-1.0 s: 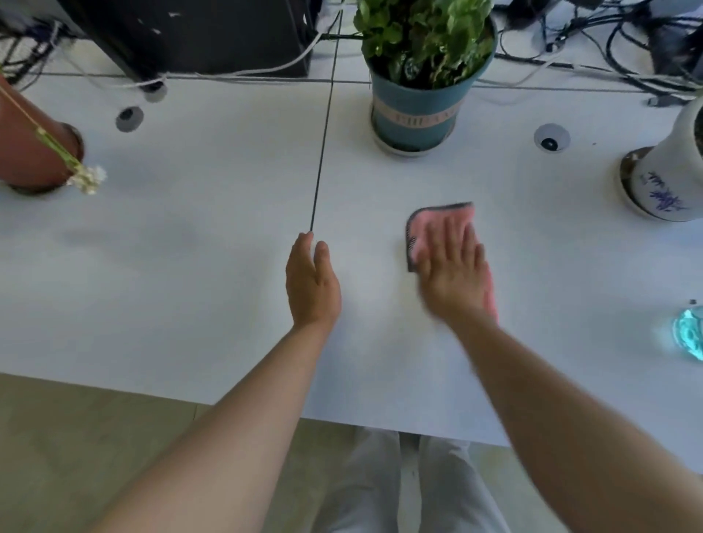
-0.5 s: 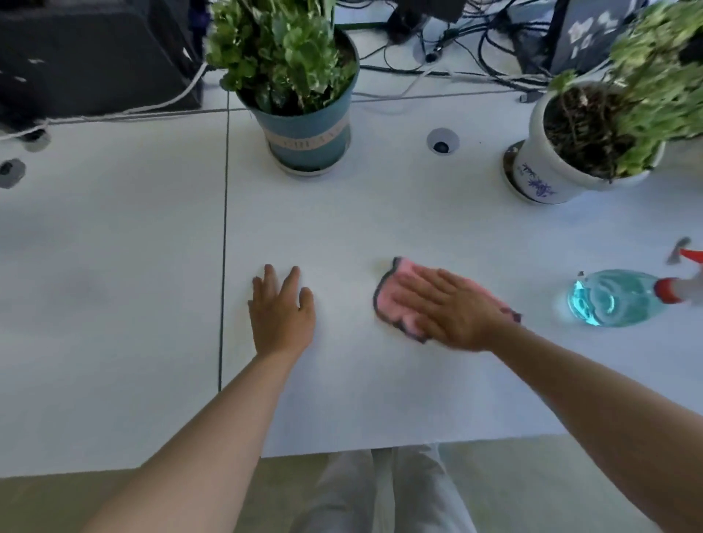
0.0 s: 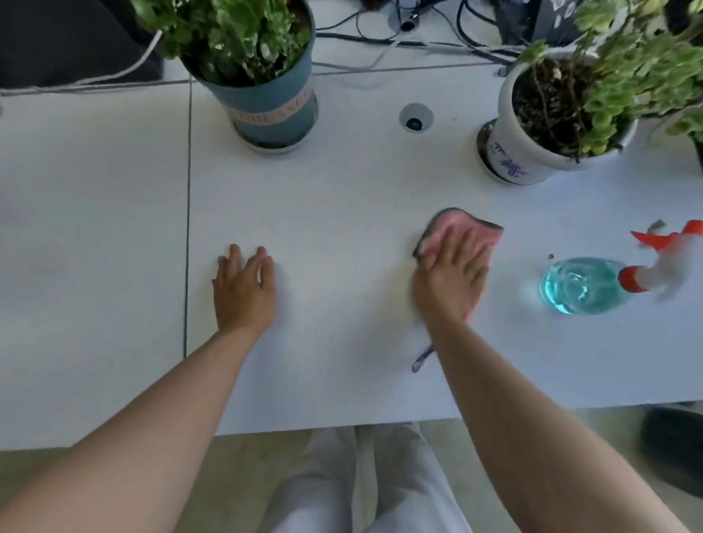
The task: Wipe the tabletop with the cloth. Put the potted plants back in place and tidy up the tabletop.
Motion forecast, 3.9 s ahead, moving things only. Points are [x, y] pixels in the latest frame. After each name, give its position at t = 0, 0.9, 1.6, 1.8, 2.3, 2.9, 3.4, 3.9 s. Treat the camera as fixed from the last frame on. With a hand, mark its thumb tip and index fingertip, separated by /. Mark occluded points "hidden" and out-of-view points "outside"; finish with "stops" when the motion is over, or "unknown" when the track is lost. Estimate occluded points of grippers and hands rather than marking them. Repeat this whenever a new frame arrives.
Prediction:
pink cloth with gray trim: [455, 262] [375, 306] [471, 328] [462, 280] [439, 265] stops
leafy plant in teal pot: [255, 68] [255, 68] [255, 68] [255, 68] [255, 68] [234, 129] [256, 159] [256, 159]
left hand: [266, 262]/[262, 254] [231, 295]/[222, 280] [326, 277]/[308, 255] [307, 268]/[288, 248] [218, 136]/[206, 122] [159, 167]/[190, 153] [229, 269]/[236, 264] [494, 104]/[507, 105]
right hand: [432, 250]/[455, 223] [347, 313]/[351, 274] [443, 320]/[457, 286] [443, 279]/[449, 245] [329, 106]/[332, 104] [324, 131]/[302, 131] [388, 212]/[372, 200] [654, 144]/[607, 141]

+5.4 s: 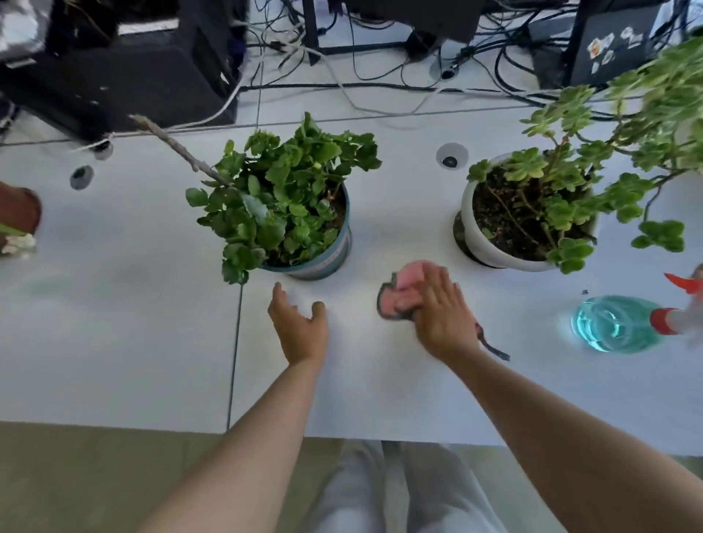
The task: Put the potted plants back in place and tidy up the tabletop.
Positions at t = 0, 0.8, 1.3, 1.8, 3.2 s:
pink cloth with gray trim: [417, 297] [452, 305] [382, 320] [429, 345] [418, 343]
left hand: [318, 303]/[284, 283] [351, 279]/[322, 253] [376, 320]/[362, 307] [435, 332]/[428, 309] [406, 341]/[396, 344]
right hand: [419, 306]/[414, 279] [433, 314]/[454, 287] [400, 338]/[408, 327] [466, 336]/[469, 336] [447, 375]/[470, 382]

